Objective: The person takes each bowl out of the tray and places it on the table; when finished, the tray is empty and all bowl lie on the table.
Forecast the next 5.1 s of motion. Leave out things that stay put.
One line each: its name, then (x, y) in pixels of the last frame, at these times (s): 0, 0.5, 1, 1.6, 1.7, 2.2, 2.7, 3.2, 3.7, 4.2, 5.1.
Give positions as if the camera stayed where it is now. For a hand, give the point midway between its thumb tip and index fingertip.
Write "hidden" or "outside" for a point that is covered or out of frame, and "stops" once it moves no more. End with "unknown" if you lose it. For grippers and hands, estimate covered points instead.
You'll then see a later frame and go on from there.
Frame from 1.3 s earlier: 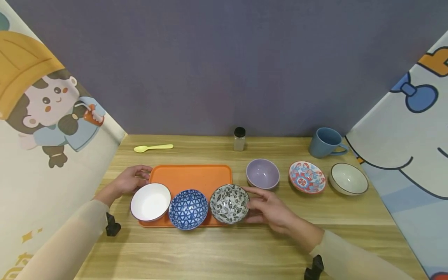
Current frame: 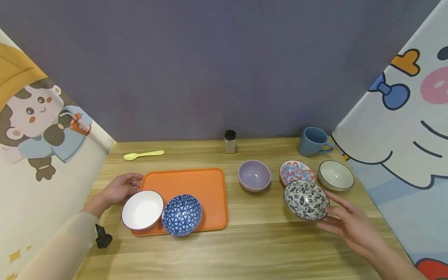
black and white floral bowl: (307, 200) (339, 212) (352, 216) (354, 216) stops
right hand: (329, 200) (365, 218) (379, 221) (384, 223) (384, 223) (380, 222) (388, 212) (349, 186) (274, 178) (233, 187) (202, 203)

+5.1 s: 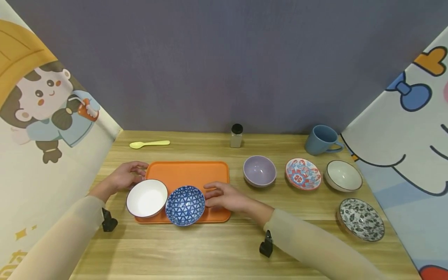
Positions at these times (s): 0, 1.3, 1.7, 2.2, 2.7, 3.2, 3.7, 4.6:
blue patterned bowl: (186, 206) (184, 208) (186, 208) (192, 200) (206, 189) (238, 187) (278, 196) (305, 216)
right hand: (205, 196) (196, 201) (198, 200) (207, 192) (223, 183) (257, 184) (297, 194) (327, 220)

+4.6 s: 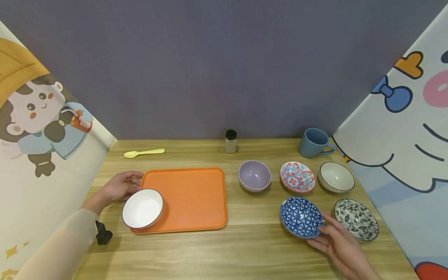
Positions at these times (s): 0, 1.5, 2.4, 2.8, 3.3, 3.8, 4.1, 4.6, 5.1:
right hand: (323, 221) (328, 225) (274, 191) (222, 193) (184, 200) (164, 202) (160, 201) stops

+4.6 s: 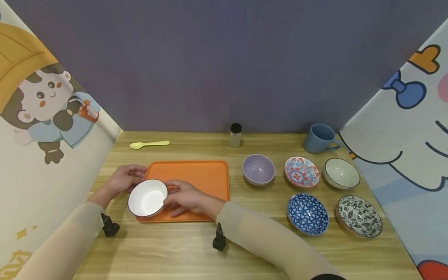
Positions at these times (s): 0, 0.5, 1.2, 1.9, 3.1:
white bowl with dark rim: (148, 198) (149, 200) (151, 203) (164, 198) (231, 198)
right hand: (162, 194) (162, 194) (164, 198) (180, 193) (248, 196)

